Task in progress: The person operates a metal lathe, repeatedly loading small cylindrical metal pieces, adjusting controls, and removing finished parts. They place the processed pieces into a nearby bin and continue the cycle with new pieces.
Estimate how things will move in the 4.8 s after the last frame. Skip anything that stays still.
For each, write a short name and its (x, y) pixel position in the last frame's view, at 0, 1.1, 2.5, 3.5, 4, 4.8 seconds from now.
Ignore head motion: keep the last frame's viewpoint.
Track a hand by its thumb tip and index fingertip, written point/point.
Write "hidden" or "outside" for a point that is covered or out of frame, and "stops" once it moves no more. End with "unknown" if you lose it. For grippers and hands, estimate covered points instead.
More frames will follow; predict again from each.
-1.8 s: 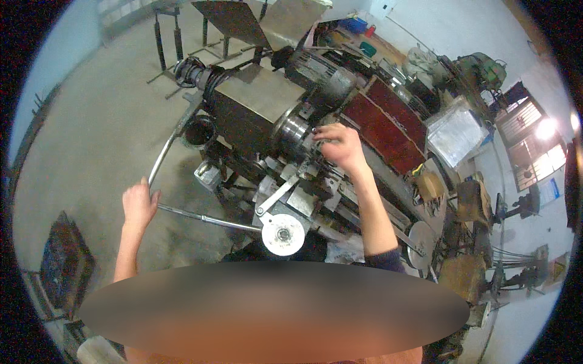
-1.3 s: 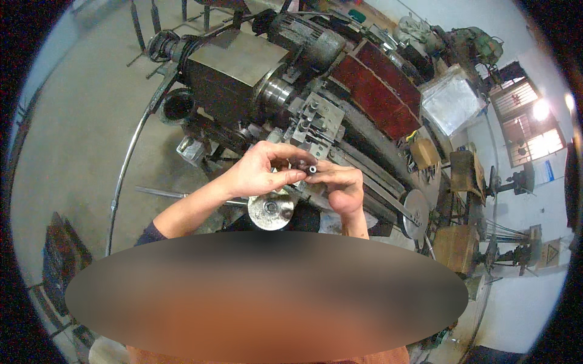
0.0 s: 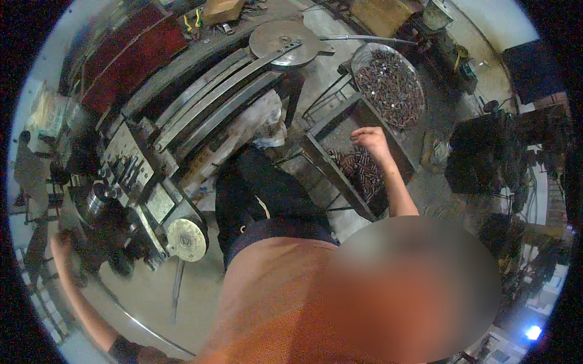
long curved steel lever: (138, 324) (138, 324) (138, 324) (138, 324) (149, 331) (141, 348)
small cylindrical metal piece: hidden (332, 132) (175, 214) (111, 180) (112, 176) hidden
left hand: (68, 240)/(65, 235) (90, 278)/(76, 263) (165, 219)/(185, 217) (147, 328)/(140, 329) (166, 322)/(163, 329) (158, 345)/(154, 345)
right hand: (359, 138)/(354, 135) (341, 149)/(331, 136) (210, 234)/(178, 221) (113, 175)/(112, 170) (118, 172)/(114, 172) (113, 180)/(113, 172)

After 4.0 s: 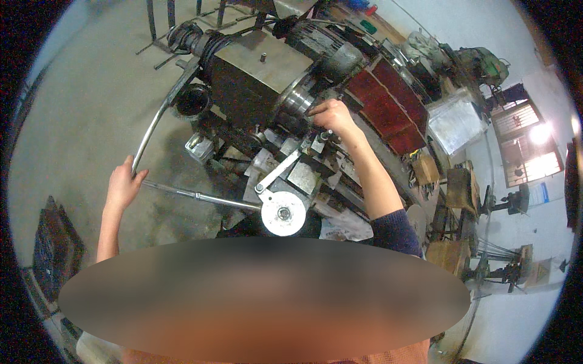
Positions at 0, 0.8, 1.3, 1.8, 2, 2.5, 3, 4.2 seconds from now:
long curved steel lever: (140, 154) (105, 132) (124, 116) stops
steel lever with large gray disc: (422, 257) (422, 257) (422, 257) (422, 252) (421, 258) (413, 262) (408, 263) (427, 255)
left hand: (144, 172)/(132, 164) (99, 147)/(98, 141) (152, 115)/(149, 108) (181, 141)/(184, 132) (162, 158)/(159, 150) (149, 178)/(149, 182) (151, 162)/(151, 162) (192, 141)/(185, 136)
right hand: (316, 120)/(312, 113) (314, 118)/(316, 114) (351, 131)/(348, 119) (417, 245)/(421, 240) (420, 261)/(424, 258) (409, 274)/(413, 274) (400, 278)/(403, 278) (398, 276)/(407, 273)

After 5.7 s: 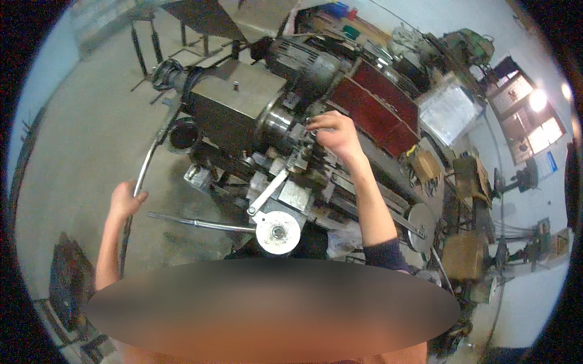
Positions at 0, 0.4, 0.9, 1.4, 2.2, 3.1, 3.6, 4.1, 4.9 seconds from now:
long curved steel lever: (145, 168) (159, 155) (155, 155) (158, 155) (145, 176) stops
small cylindrical metal piece: (309, 123) (353, 197) (354, 197) (355, 199) (325, 192) (218, 91) hidden hidden hidden
left hand: (146, 193)/(137, 194) (151, 169)/(149, 172) (149, 168)/(146, 171) (155, 170)/(149, 160) (312, 189)/(321, 202) (218, 93)/(218, 87) (209, 87)/(211, 73) (155, 105)/(155, 96) (175, 124)/(176, 116)
right hand: (321, 139)/(312, 130) (356, 228)/(346, 204) (361, 230)/(346, 204) (361, 233)/(347, 207) (328, 223)/(322, 201) (338, 239)/(336, 220) (364, 261)/(363, 247) (363, 318)/(366, 316) (348, 306)/(349, 299)

